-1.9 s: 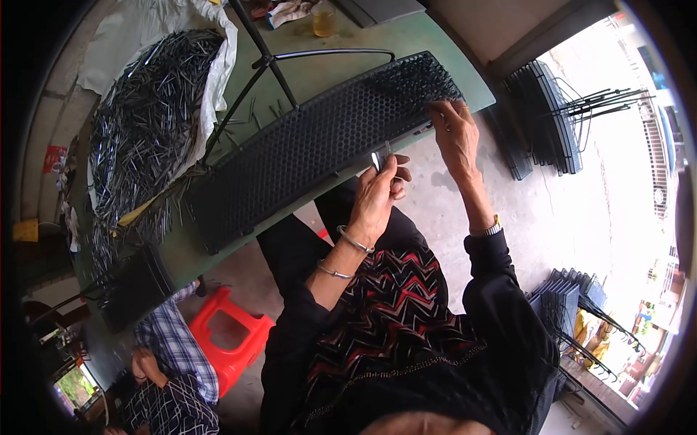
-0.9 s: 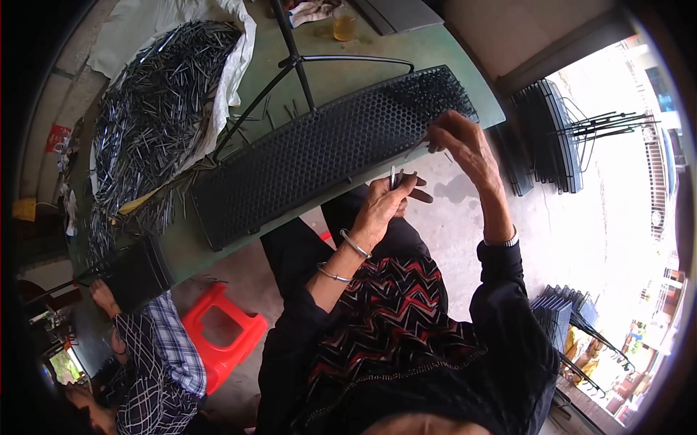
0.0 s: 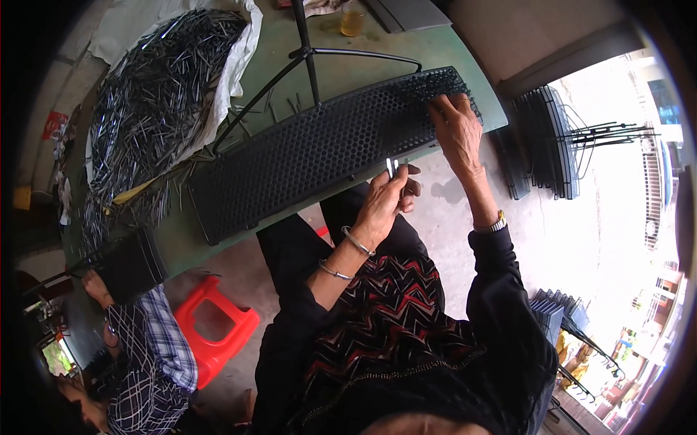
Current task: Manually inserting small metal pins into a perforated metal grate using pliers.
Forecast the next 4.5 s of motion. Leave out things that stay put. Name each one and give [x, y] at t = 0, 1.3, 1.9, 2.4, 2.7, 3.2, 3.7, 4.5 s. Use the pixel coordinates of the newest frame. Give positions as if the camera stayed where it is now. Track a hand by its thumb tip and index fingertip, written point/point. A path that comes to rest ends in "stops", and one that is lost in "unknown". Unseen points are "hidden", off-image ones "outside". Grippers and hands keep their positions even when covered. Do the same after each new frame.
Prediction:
small bunch of metal pins: [392, 169] [383, 164] [392, 167] [399, 174] [400, 164] [402, 147] [404, 129] hidden
left hand: [404, 163]/[416, 174] [399, 161]/[417, 170] [407, 168]/[419, 180] [413, 179]/[424, 179] [410, 180]/[422, 178] [401, 187]/[413, 186] [396, 140]/[405, 148] [394, 158]/[404, 161]
right hand: [433, 109]/[435, 102] [431, 124]/[429, 124] [428, 98]/[429, 97] [406, 164]/[400, 160] [436, 101]/[435, 95] [428, 89]/[428, 86] [416, 115]/[413, 116] [434, 96]/[435, 95]

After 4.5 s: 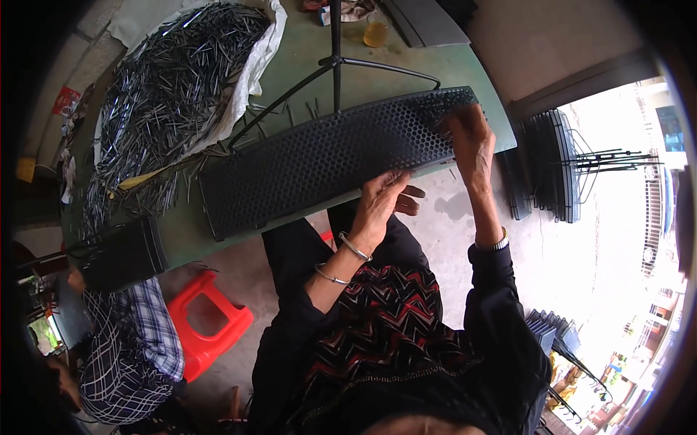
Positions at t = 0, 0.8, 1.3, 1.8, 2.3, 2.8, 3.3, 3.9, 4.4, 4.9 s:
left hand: [407, 172]/[416, 177] [398, 200]/[406, 203] [396, 202]/[404, 204] [342, 189]/[366, 198] [223, 103]/[210, 105] [246, 66]/[229, 68] [244, 63]/[222, 57] [237, 61]/[220, 59] [236, 63]/[216, 59] [218, 73]/[221, 78]
right hand: [451, 116]/[452, 115] [436, 107]/[437, 103] [437, 113]/[435, 105] [391, 151]/[389, 146] [378, 152]/[377, 149] [377, 162]/[379, 161] [382, 167]/[378, 159] [385, 166]/[381, 163] [384, 168]/[379, 162] [356, 142]/[354, 139]

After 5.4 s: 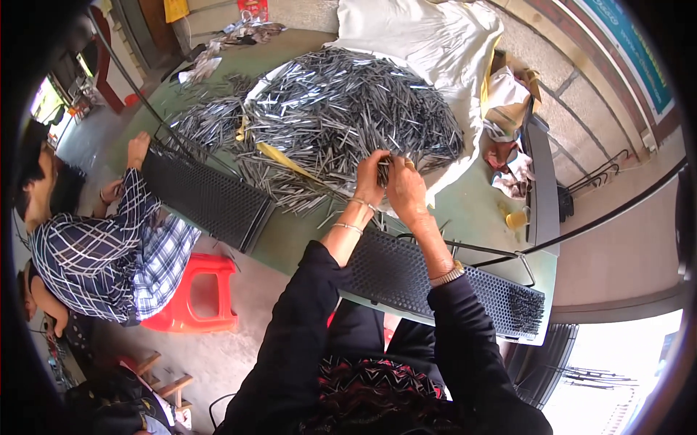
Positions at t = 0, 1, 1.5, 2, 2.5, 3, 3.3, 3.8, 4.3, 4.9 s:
large handful of metal pins: [383, 170] [342, 153] [330, 199] [328, 215] [319, 210] [304, 207] [308, 197] [312, 204] [317, 199] [330, 195]
left hand: [383, 149]/[387, 155] [351, 170]/[346, 167] [345, 196]/[334, 183] [344, 212]/[333, 199] [338, 214]/[332, 206] [311, 192]/[311, 193] [305, 175]/[307, 178] [305, 180]/[308, 182] [308, 176]/[310, 179] [319, 178]/[324, 179]
right hand: [392, 165]/[394, 157] [334, 168]/[356, 150] [326, 181]/[324, 179] [325, 194]/[318, 193] [315, 210]/[315, 198] [336, 208]/[339, 203] [329, 235]/[332, 217] [333, 233]/[333, 226] [340, 195]/[348, 192] [347, 197]/[344, 184]

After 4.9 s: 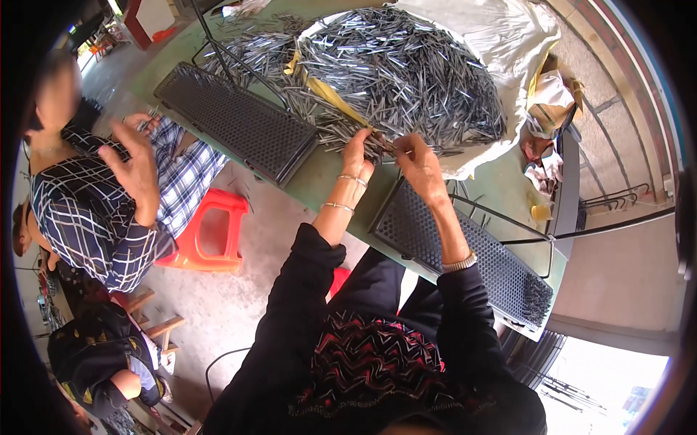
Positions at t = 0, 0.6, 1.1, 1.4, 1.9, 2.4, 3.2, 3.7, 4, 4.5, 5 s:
large handful of metal pins: [375, 146] [377, 143] [376, 139] [370, 142] [383, 166] [375, 158] [370, 146] [370, 158] [363, 174] stops
left hand: [367, 127]/[372, 129] [368, 120]/[371, 124] [371, 114]/[371, 119] [365, 118]/[368, 123] [387, 141]/[389, 140] [371, 133]/[374, 131] [387, 155]/[382, 150] [380, 168]/[372, 159] [380, 170]/[371, 161] [378, 176]/[370, 170] [379, 175]/[372, 165]
right hand: [397, 151]/[396, 137] [397, 153]/[401, 152] [398, 154]/[397, 156] [413, 159]/[411, 161] [402, 152]/[403, 158] [406, 153]/[411, 154] [382, 140]/[389, 137] [363, 161]/[366, 152] [367, 163]/[363, 159] [374, 170]/[378, 152] [376, 161]/[376, 162]

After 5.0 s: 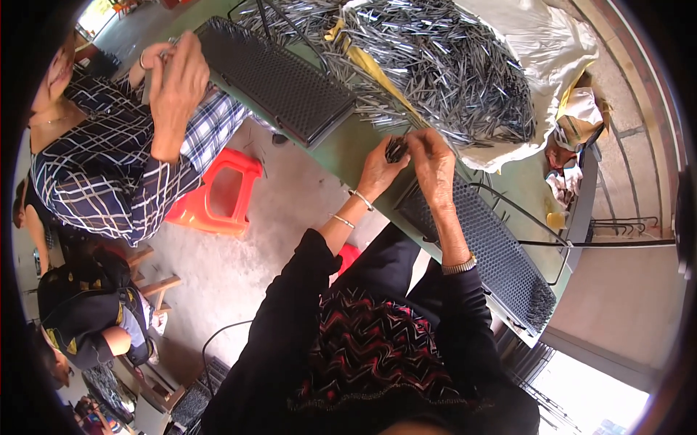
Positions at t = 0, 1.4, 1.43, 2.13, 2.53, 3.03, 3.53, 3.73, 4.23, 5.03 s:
large handful of metal pins: [395, 150] [394, 145] [395, 144] [408, 141] [409, 152] [412, 155] [411, 157] [406, 148] [393, 131] [393, 160]
left hand: [408, 154]/[403, 143] [410, 137]/[411, 140] [411, 134]/[413, 139] [423, 150]/[419, 146] [423, 156]/[414, 138] [421, 157]/[414, 142] [427, 159]/[422, 152] [421, 136]/[420, 142] [412, 132]/[410, 127] [409, 161]/[403, 151]
right hand: [412, 138]/[411, 139] [439, 128]/[441, 128] [439, 131]/[441, 129] [431, 125]/[433, 120] [419, 139]/[420, 135] [419, 141]/[423, 140] [448, 127]/[448, 128] [446, 137]/[445, 140] [429, 140]/[431, 138] [401, 155]/[407, 138]

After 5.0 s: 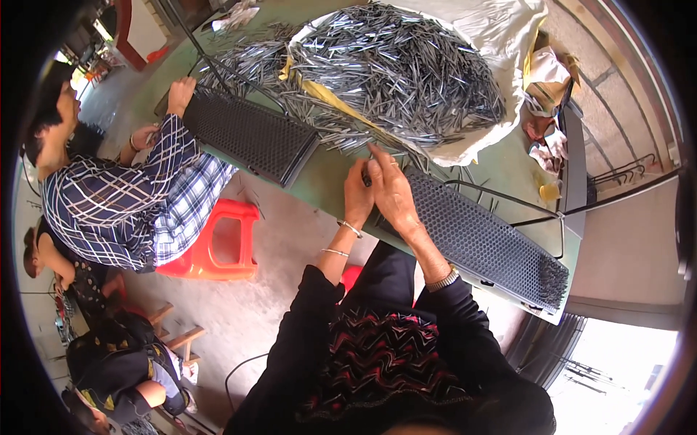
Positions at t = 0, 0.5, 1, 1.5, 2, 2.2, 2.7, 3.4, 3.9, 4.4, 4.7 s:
large handful of metal pins: [367, 175] [359, 169] [450, 213] [493, 271] [496, 275] [496, 275] [494, 279] [496, 291] [497, 290] stops
left hand: [385, 173]/[377, 166] [370, 167]/[366, 160] [461, 204]/[466, 201] [505, 276]/[506, 271] [508, 281]/[508, 279] [507, 282]/[508, 280] [507, 285]/[506, 283] [509, 292]/[508, 291] [508, 294]/[508, 293] [510, 290]/[510, 290] [512, 288]/[512, 289]
right hand: [371, 169]/[374, 151] [386, 172]/[391, 152] [504, 217]/[483, 204] [513, 275]/[510, 274] [515, 280]/[512, 278] [514, 282]/[513, 279] [528, 287]/[527, 285] [552, 262]/[552, 262] [548, 257]/[550, 255] [545, 259]/[547, 254] [529, 280]/[528, 275]

